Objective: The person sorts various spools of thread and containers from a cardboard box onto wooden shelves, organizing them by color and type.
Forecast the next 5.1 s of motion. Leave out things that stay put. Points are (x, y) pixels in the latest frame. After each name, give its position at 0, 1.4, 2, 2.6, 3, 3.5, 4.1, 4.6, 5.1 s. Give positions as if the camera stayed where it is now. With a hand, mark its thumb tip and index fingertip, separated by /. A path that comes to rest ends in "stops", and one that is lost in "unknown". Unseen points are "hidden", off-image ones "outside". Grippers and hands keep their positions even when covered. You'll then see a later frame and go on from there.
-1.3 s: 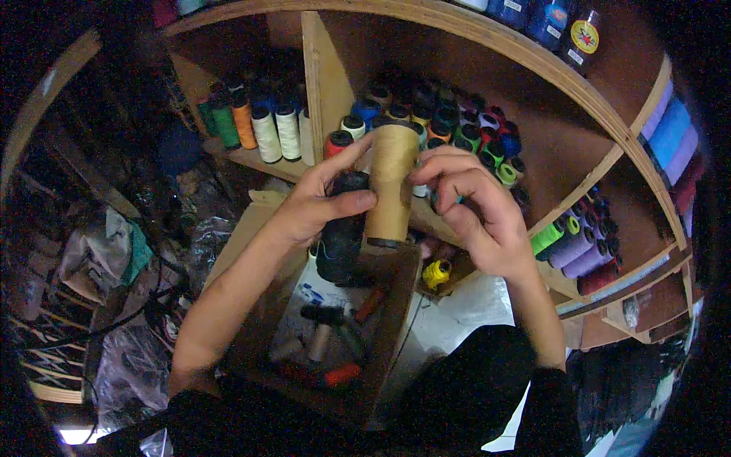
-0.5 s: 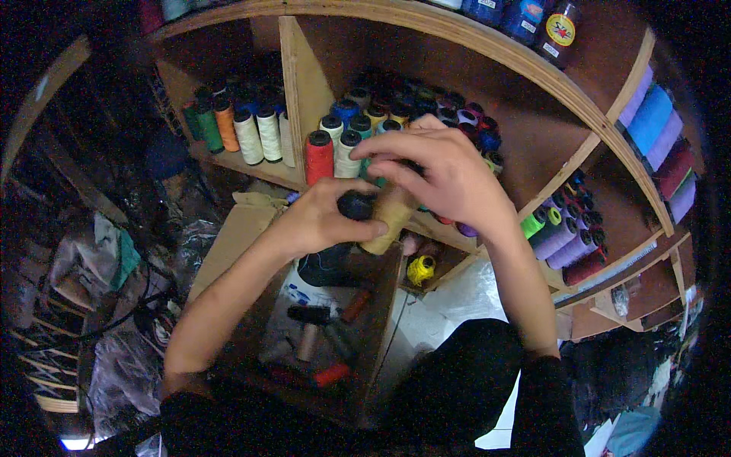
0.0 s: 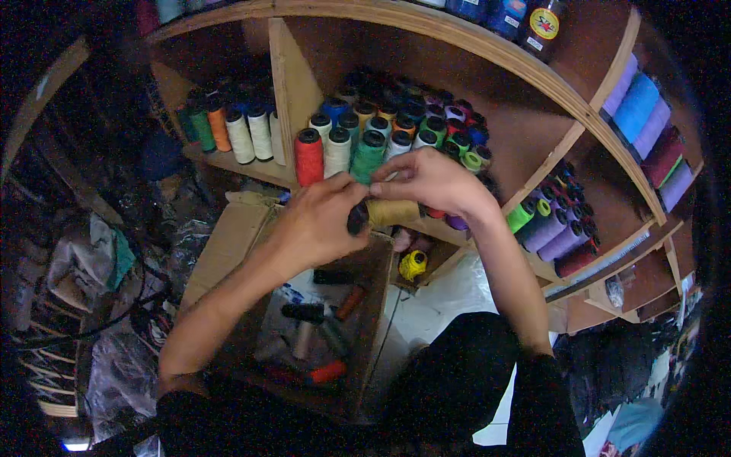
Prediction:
tan thread spool: (392, 211) (393, 183) (386, 179) stops
large black thread spool: (352, 226) (329, 210) (333, 180) (332, 177) (323, 159) (343, 163) (407, 196) (429, 186) (425, 195)
left hand: (363, 230)/(363, 192) (341, 157)/(333, 141) (309, 148)/(307, 135) (300, 141)/(292, 130) (290, 125)/(277, 118) (317, 126)/(309, 133) (411, 199)/(391, 146) (394, 206)/(377, 202) (384, 204)/(366, 203)
right hand: (380, 191)/(381, 177) (397, 162)/(404, 137) (359, 188)/(361, 174) (384, 182)/(385, 171) (389, 250)/(396, 247) (387, 192)/(384, 146) (408, 199)/(412, 158) (436, 180)/(443, 153) (436, 192)/(436, 166)

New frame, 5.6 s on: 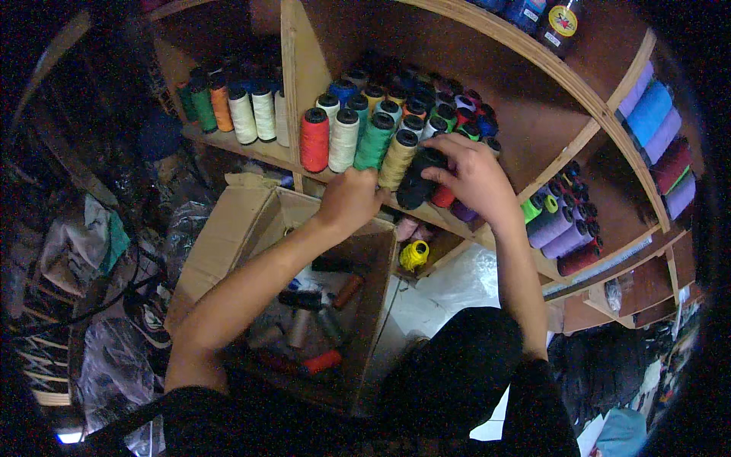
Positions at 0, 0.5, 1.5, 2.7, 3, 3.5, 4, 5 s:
large black thread spool: (421, 178) (428, 181) (455, 190) (546, 240) (576, 253) (571, 258) stops
left hand: (384, 192)/(369, 186) (414, 213)/(400, 204) (419, 224)/(410, 210) (362, 232)/(367, 220) (360, 230)/(368, 217) (352, 234)/(365, 219) (354, 223)/(367, 210) (347, 229)/(360, 212)
right hand: (429, 173)/(430, 144) (448, 178)/(438, 149) (462, 189)/(459, 161) (558, 243)/(562, 221) (588, 257)/(590, 235) (577, 260)/(582, 241) (603, 269)/(607, 264) (579, 269)/(589, 269)

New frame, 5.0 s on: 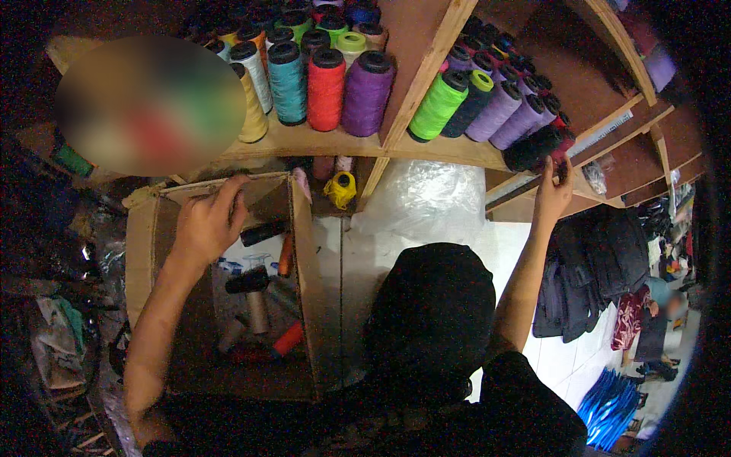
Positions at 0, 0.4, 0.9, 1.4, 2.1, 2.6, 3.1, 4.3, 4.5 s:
cream thread spool: (211, 226) (211, 226) (211, 226) (211, 226) (211, 226) (213, 224) (216, 229) (72, 292) (83, 284)
small black thread spool: (247, 281) (247, 281) (247, 281) (247, 281) (255, 301) (237, 283) stops
left hand: (238, 201)/(241, 178) (237, 201)/(241, 178) (231, 196)/(237, 173) (230, 221)/(229, 200) (267, 303)/(269, 292) (237, 244)/(234, 237) (233, 235)/(220, 220) (88, 262)/(91, 234) (91, 258)/(97, 230)
right hand: (548, 156)/(561, 154) (547, 166)/(557, 163) (517, 167)/(531, 168) (435, 197)/(430, 195) (382, 214)/(377, 205) (362, 225)/(354, 214) (364, 214)/(357, 203) (143, 224)/(143, 204) (149, 206)/(152, 194)

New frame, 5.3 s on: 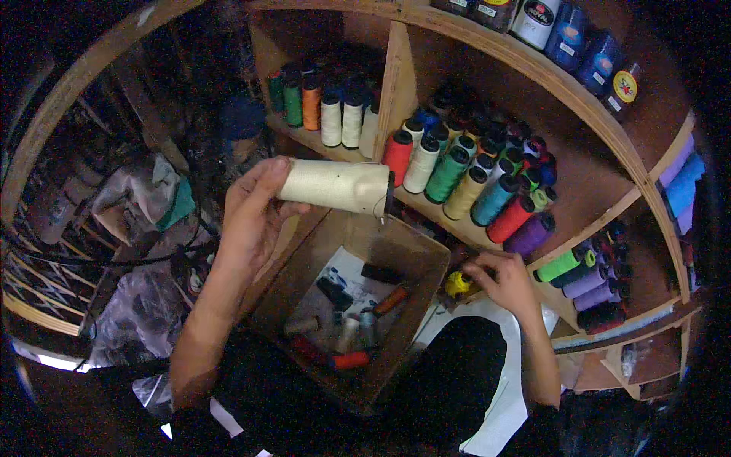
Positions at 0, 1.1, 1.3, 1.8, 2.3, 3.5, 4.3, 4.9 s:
cream thread spool: (333, 186) (313, 151) (306, 152) (330, 171) (359, 186) (358, 175) (365, 178) (372, 192)
left hand: (278, 161)/(297, 161) (252, 153)/(278, 156) (250, 159)/(274, 161) (289, 170)/(294, 165) (308, 177)/(328, 181) (330, 200)/(314, 167) (337, 206)/(319, 171) (350, 226)/(331, 185)
right hand: (470, 269)/(477, 264) (444, 197)/(432, 206) (480, 274)/(472, 271) (445, 238)/(452, 186) (395, 212)/(389, 174) (393, 201)/(401, 162) (459, 180)/(469, 167) (454, 162)/(454, 161)

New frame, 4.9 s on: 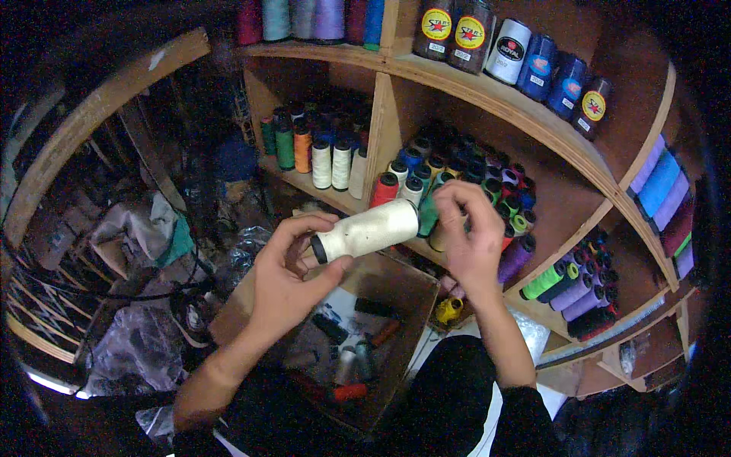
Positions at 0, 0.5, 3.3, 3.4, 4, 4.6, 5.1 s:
cream thread spool: (365, 232) (361, 243) (313, 27) (318, 19) (351, 13) stops
left hand: (348, 263)/(330, 228) (352, 269)/(341, 222) (310, 35)/outside (316, 5)/outside (350, 31)/(329, 12) (319, 41)/(308, 35) (254, 125)/(259, 126)
right hand: (439, 201)/(439, 200) (379, 264)/(375, 239) (383, 180)/(311, 214) (365, 192)/(317, 217) (347, 213)/(310, 237) (319, 245)/(314, 250) (319, 268)/(342, 289)

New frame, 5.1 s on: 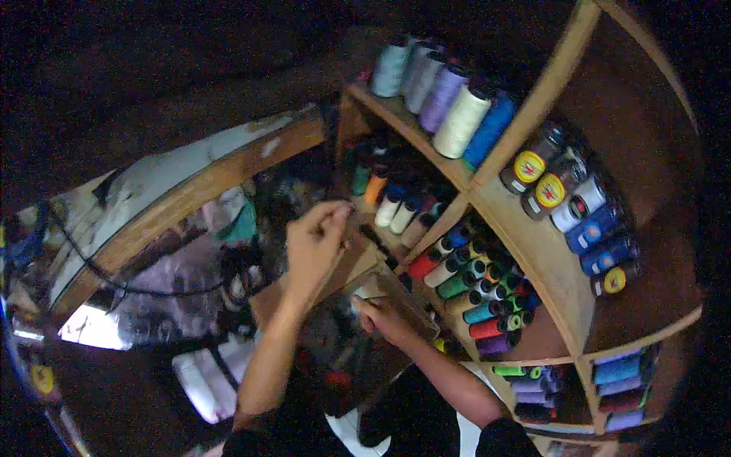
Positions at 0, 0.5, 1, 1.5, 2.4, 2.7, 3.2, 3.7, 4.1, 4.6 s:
wrapped maroon thread spool: hidden (42, 325) (42, 325) (42, 325) (48, 327) (25, 314) hidden hidden (621, 299) (568, 217)
left hand: (343, 210)/(346, 204) (303, 405)/(301, 395) unknown
right hand: (355, 302)/(365, 321) (372, 415)/(368, 413) (323, 453)/(322, 449) (68, 395)/(34, 301) (80, 400)/(47, 345) (50, 391)/(27, 325) unknown

